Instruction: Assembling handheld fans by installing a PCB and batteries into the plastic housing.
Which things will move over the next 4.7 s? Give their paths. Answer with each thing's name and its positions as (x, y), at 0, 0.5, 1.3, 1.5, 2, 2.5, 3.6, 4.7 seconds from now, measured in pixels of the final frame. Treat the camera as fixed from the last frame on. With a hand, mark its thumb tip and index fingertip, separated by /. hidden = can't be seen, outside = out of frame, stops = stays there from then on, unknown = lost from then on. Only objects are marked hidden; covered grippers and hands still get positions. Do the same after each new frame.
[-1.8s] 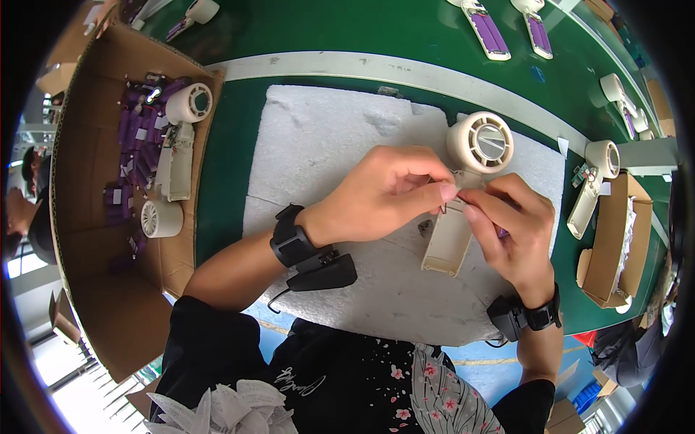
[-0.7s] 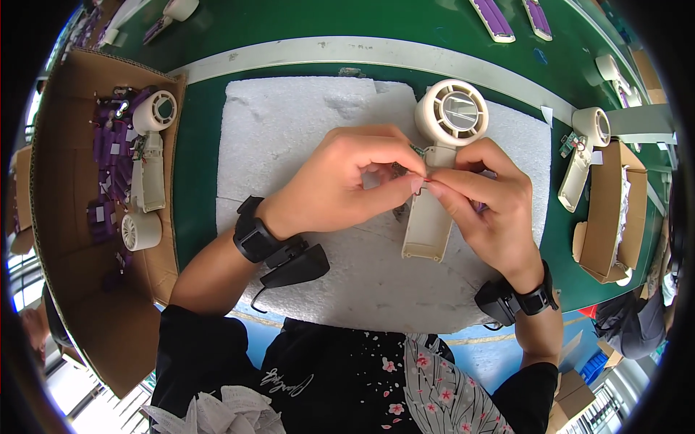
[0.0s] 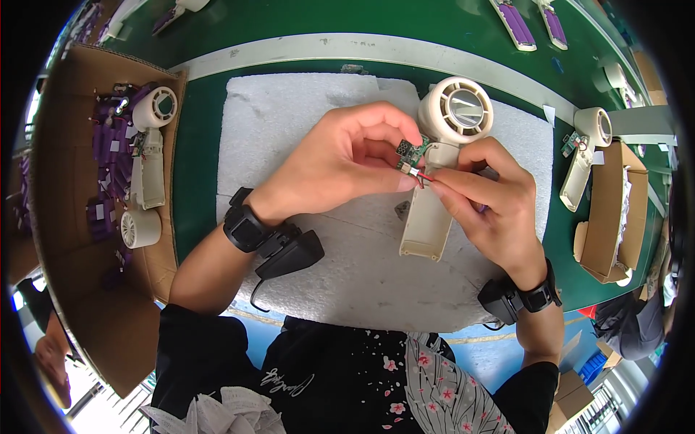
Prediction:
small green circuit board: (410, 155) (416, 154) (424, 159) (428, 170) (436, 171) hidden (450, 166) (447, 170)
purple battery pack: hidden hidden (485, 194) (480, 209) (471, 200) hidden (480, 192) (494, 195)
left hand: (408, 187)/(424, 147) (412, 187)/(421, 143) (408, 186)/(429, 151) (407, 188)/(437, 156) (409, 184)/(441, 148) (408, 177)/(437, 151) (411, 178)/(440, 158) (425, 195)/(441, 158)

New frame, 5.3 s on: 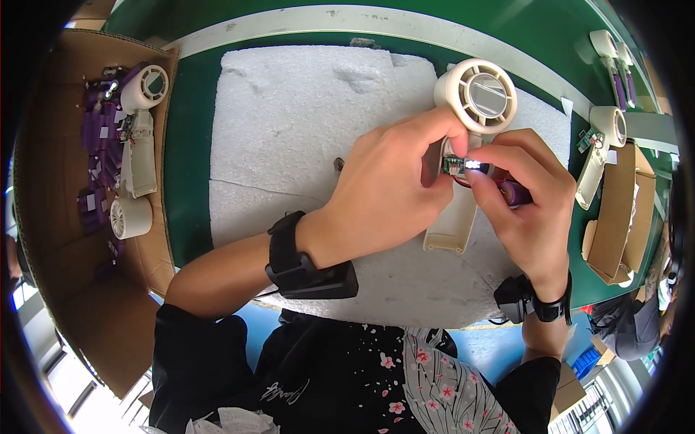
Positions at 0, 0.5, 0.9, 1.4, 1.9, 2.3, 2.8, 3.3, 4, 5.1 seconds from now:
cream fan housing: (465, 146) (463, 146) (464, 146) (464, 147) (464, 148) (460, 147) (440, 126) stops
small green circuit board: (465, 165) (464, 162) (465, 162) (466, 163) (461, 166) (457, 168) (439, 139) stops
purple battery pack: (514, 192) (513, 191) (514, 191) (515, 191) (516, 188) (505, 195) (483, 177) stops
left hand: (441, 180)/(454, 152) (439, 179)/(448, 154) (442, 182)/(450, 149) (440, 182)/(449, 150) (444, 178)/(477, 159) (437, 176)/(464, 160) (417, 152)/(448, 132) (408, 153)/(446, 129) stops
right hand: (476, 174)/(477, 154) (476, 170)/(482, 152) (477, 170)/(481, 150) (477, 170)/(480, 150) (473, 167)/(482, 149) (459, 188)/(487, 163) (472, 207)/(500, 178) (503, 204)/(505, 185) (506, 199)/(510, 182) (502, 199)/(509, 187)

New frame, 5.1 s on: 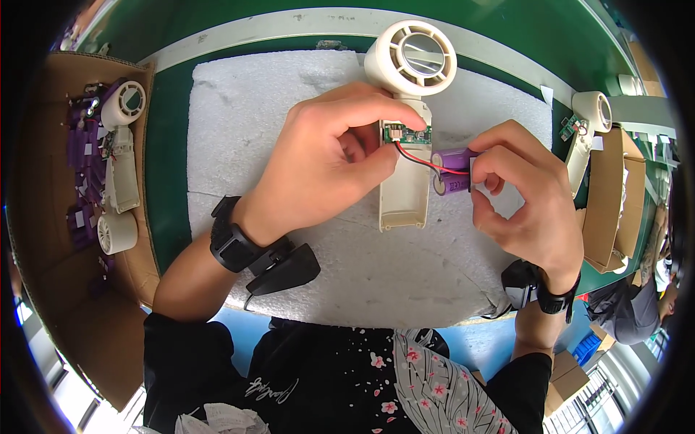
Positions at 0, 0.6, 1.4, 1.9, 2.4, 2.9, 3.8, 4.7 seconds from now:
small green circuit board: (407, 133) (409, 135) (399, 136) (398, 137) (405, 136) (406, 140) (416, 150) (416, 154)
purple battery pack: (457, 170) (460, 173) (460, 170) (460, 170) (458, 173) (461, 211) (432, 226) (406, 208)
white adhesive backing paper: (476, 174) (477, 174) (511, 142) (638, 153) hidden hidden hidden hidden
left hand: (381, 154)/(416, 127) (381, 154)/(415, 129) (378, 153)/(405, 129) (373, 152)/(402, 128) (382, 152)/(419, 130) (376, 157)/(413, 129) (383, 165)/(423, 136) (386, 159)/(428, 142)
right hand: (480, 194)/(487, 182) (482, 194)/(492, 185) (529, 152)/(526, 147) (646, 151)/(643, 154) (457, 195)/(452, 148) (462, 226)/(437, 150) (440, 281)/(427, 178) (410, 250)/(423, 213)

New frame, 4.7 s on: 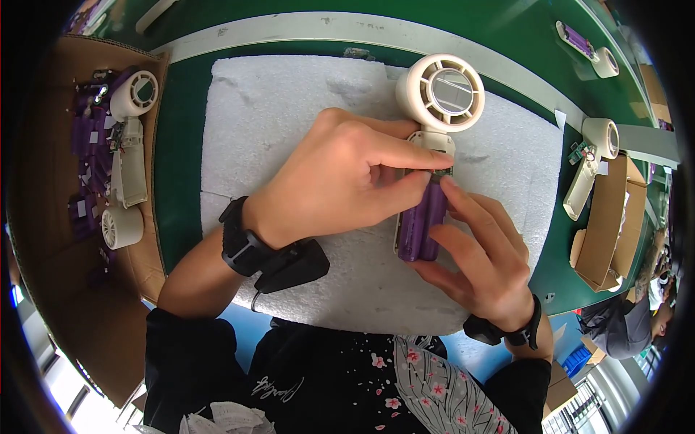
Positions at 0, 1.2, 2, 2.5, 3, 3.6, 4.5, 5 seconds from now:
cream fan housing: (433, 146) (427, 147) (420, 148) (419, 147) (420, 146) (422, 146) (431, 143) (437, 150)
left hand: (407, 173)/(449, 160) (422, 184)/(444, 159) (417, 210)/(447, 161) (421, 206)/(451, 159) (424, 206)/(456, 159) (426, 205)/(458, 159) (427, 202)/(458, 158) (424, 209)/(453, 165)
right hand: (420, 260)/(439, 227) (430, 258)/(438, 233) (440, 253)/(464, 239) (438, 249)/(463, 224) (444, 250)/(468, 229) (445, 250)/(471, 231) (438, 249)/(456, 173) (431, 224)/(439, 186)

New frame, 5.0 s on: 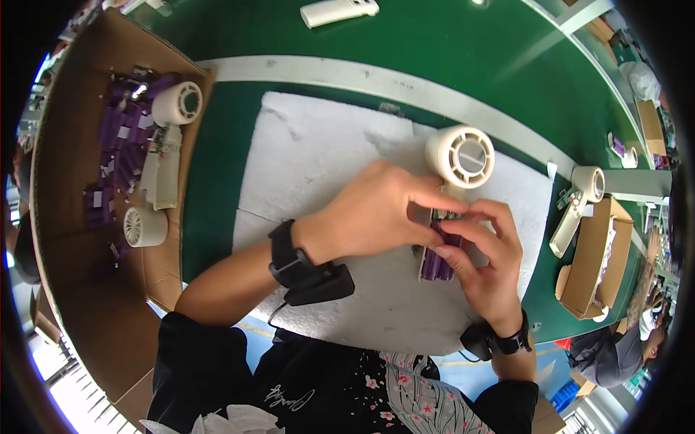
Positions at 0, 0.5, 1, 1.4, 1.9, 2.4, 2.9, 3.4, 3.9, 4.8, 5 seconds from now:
cream fan housing: (451, 199) (450, 204) (486, 156) (628, 148) stops
small green circuit board: (446, 215) (448, 219) (479, 164) hidden hidden hidden hidden hidden hidden hidden hidden
purple battery pack: (440, 256) (440, 253) (469, 193) (624, 155) stops
cream fan housing: hidden outside outside outside outside (531, 2) outside (567, 127) (479, 224) (466, 214) (474, 220)
small green circuit board: hidden hidden hidden hidden hidden hidden hidden hidden (463, 211) (441, 210) (442, 212)
purple battery pack: hidden hidden hidden hidden hidden hidden hidden hidden hidden (268, 239) (524, 312)
left hand: (431, 245)/(458, 209) (433, 249)/(460, 214) (443, 231)/(461, 187) (450, 223)/(457, 197) (455, 198)/(453, 195) (460, 196)/(454, 200) (459, 186)/(454, 188) (406, 222)/(417, 190) (121, 245)/(104, 249) (134, 290)/(122, 230) (518, 296)/(563, 247)
right hand: (435, 257)/(446, 226) (447, 265)/(456, 236) (460, 226)/(486, 175) (519, 67)/(539, 41) (530, 15)/(545, 3) (543, 12)/(552, 6) outside/(558, 2) (580, 99)/(553, 47) (486, 198)/(496, 144) (475, 204)/(496, 151) (488, 226)/(522, 186)

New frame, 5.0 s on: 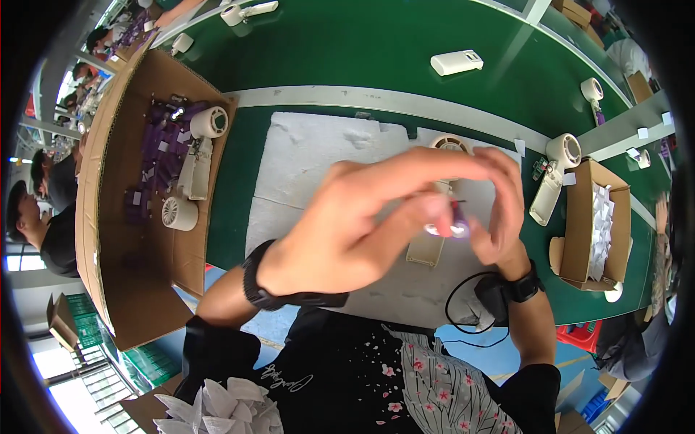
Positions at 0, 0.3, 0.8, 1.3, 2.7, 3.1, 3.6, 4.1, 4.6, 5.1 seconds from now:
purple battery pack: (451, 220) (483, 210) (479, 211) (468, 231) (471, 236) (470, 233) (465, 232) (472, 229) stops
left hand: (438, 205)/(468, 160) (457, 190)/(469, 147) (418, 215)/(424, 195) (424, 214)/(430, 194) (421, 218)/(433, 205) (429, 213)/(431, 205) (427, 200)/(430, 200) (426, 209)/(427, 204) (422, 212)/(426, 207) (416, 213)/(438, 189)
right hand: (453, 194)/(471, 151) (453, 211)/(465, 192) (447, 202)/(464, 193) (443, 216)/(449, 208) (437, 227)/(454, 213) (431, 239)/(450, 203) (444, 225)/(449, 207) (446, 216)/(449, 205) (444, 217)/(439, 202) (445, 222)/(439, 209)

